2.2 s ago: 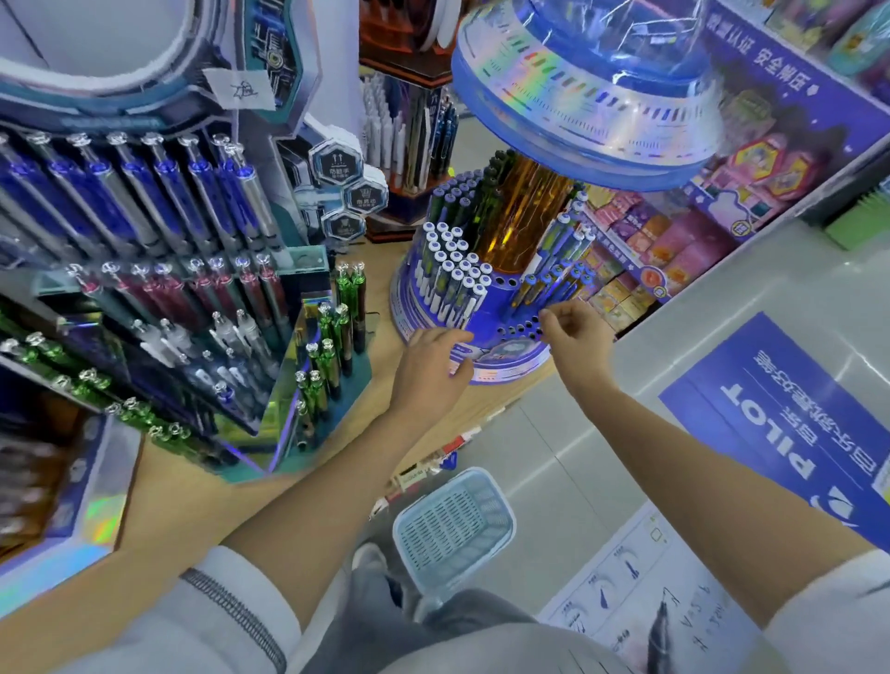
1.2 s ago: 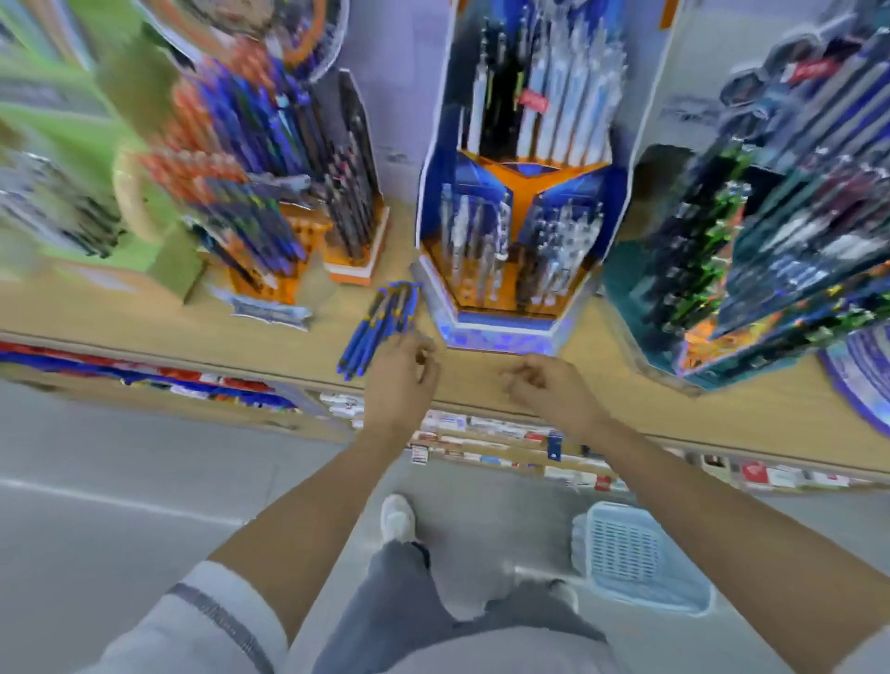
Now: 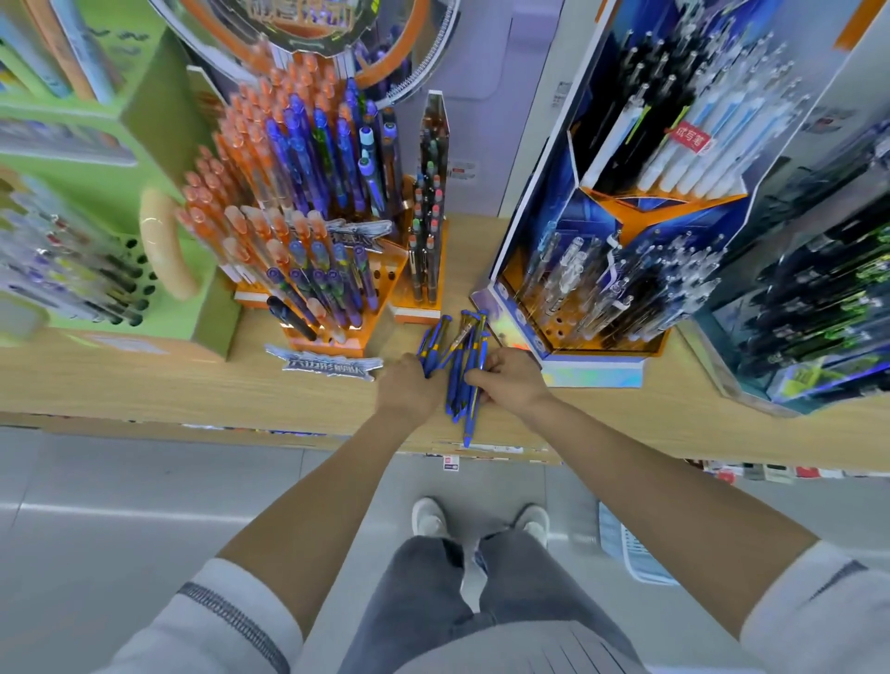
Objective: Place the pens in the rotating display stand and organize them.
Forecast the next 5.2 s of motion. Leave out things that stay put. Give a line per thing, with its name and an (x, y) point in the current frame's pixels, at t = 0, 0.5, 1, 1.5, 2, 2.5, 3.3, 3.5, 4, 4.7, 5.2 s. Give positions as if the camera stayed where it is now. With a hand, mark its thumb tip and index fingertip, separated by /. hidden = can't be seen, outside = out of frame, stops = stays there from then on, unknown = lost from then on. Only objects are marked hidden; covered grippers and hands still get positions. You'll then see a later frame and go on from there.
bunch of blue and gold pens: (456, 359) (457, 358) (558, 415) (863, 475) outside outside outside outside outside outside outside
blue and gold pen: (476, 389) (486, 393) (585, 453) outside outside outside outside outside hidden hidden hidden
left hand: (439, 368)/(425, 378) (448, 375)/(451, 384) (563, 447)/(563, 443) (854, 512)/(844, 506) outside outside outside outside outside outside outside
right hand: (468, 378)/(477, 381) (476, 377)/(482, 367) (577, 435)/(582, 432) outside outside outside outside outside outside outside outside

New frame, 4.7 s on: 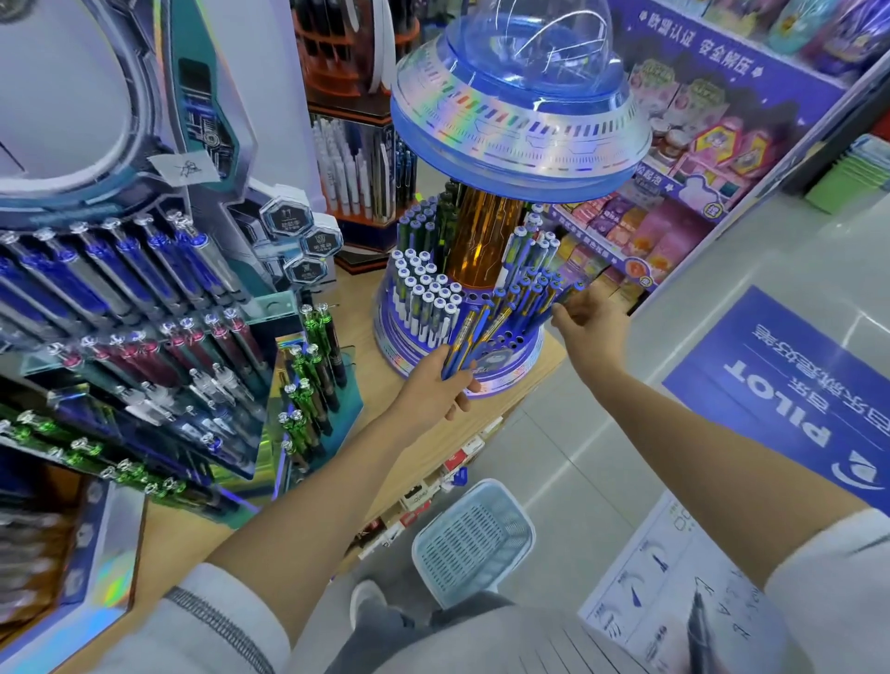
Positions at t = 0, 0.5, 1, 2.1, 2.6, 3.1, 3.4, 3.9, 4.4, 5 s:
bunch of blue and gold pens: (473, 341) (483, 343) (466, 344) (490, 354) (485, 346) (487, 343) (489, 345) (516, 338) (541, 310) (520, 318)
left hand: (469, 369)/(475, 360) (480, 375)/(486, 364) (471, 370)/(477, 363) (499, 380)/(502, 368) (483, 360)/(492, 368) (479, 364)/(486, 364) (482, 364)/(492, 362) (497, 360)/(499, 356) (473, 387)/(471, 349) (465, 388)/(473, 355)
right hand: (555, 307)/(564, 310) (513, 338)/(510, 352) (558, 298)/(570, 311) (501, 348)/(502, 360) (562, 305)/(565, 310) (532, 324)/(549, 326) (538, 316)/(548, 313) (524, 326)/(524, 334) (539, 309)/(563, 308) (517, 316)/(520, 320)

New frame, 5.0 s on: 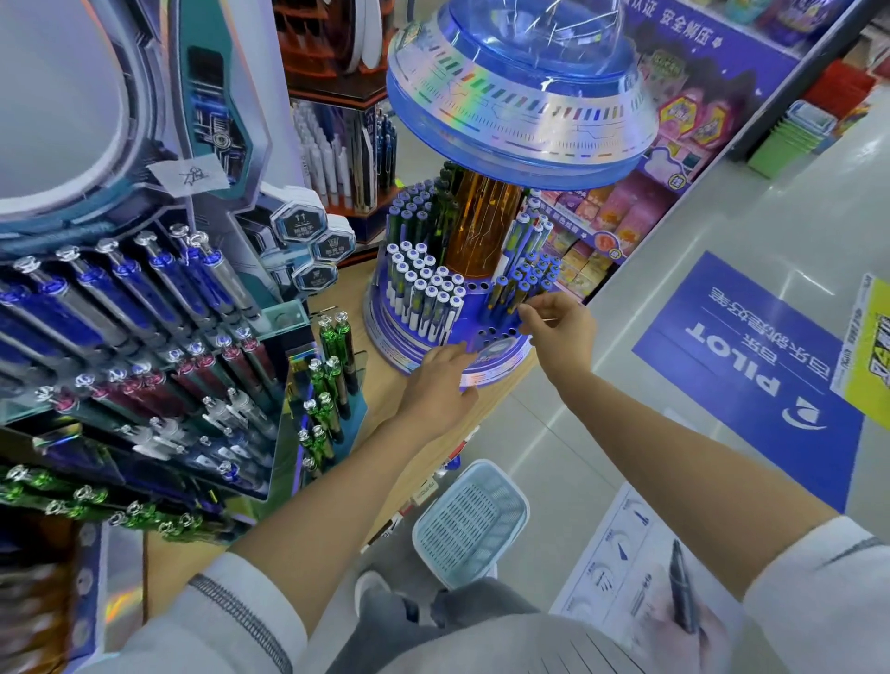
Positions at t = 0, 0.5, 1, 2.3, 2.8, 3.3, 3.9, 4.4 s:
blue and gold pen: hidden hidden outside outside outside (440, 505) (461, 368) (461, 361)
blue and gold pen: hidden hidden outside outside outside (513, 497) (545, 296) (527, 298)
left hand: (473, 381)/(476, 346) (433, 459)/(442, 444) outside outside outside (447, 506)/(455, 512) (464, 372)/(468, 384) (467, 369)/(464, 376)
right hand: (520, 305)/(523, 308) (462, 404)/(464, 418) (360, 615)/(345, 565) outside outside (497, 482)/(514, 491) (529, 303)/(534, 306) (513, 310)/(524, 312)

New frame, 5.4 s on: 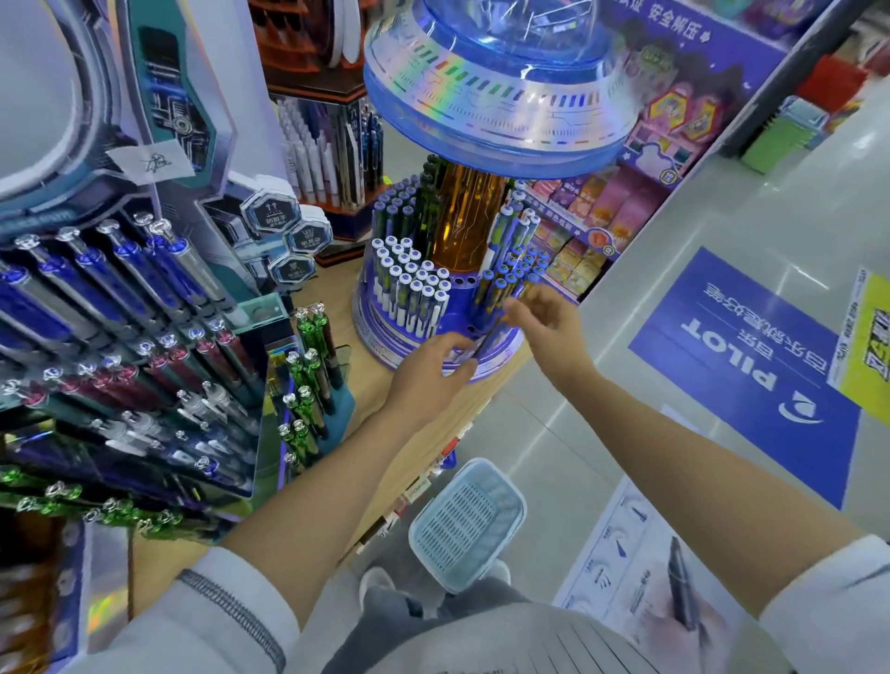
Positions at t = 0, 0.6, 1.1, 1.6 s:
blue and gold pen: (501, 322) (524, 298) (511, 307) hidden
left hand: (472, 359)/(471, 344) (461, 370)/(464, 347) (448, 370)/(451, 341) (429, 368)/(410, 326)
right hand: (505, 303)/(516, 318) (515, 301)/(535, 302) (512, 295)/(526, 310) (509, 358)/(523, 324)

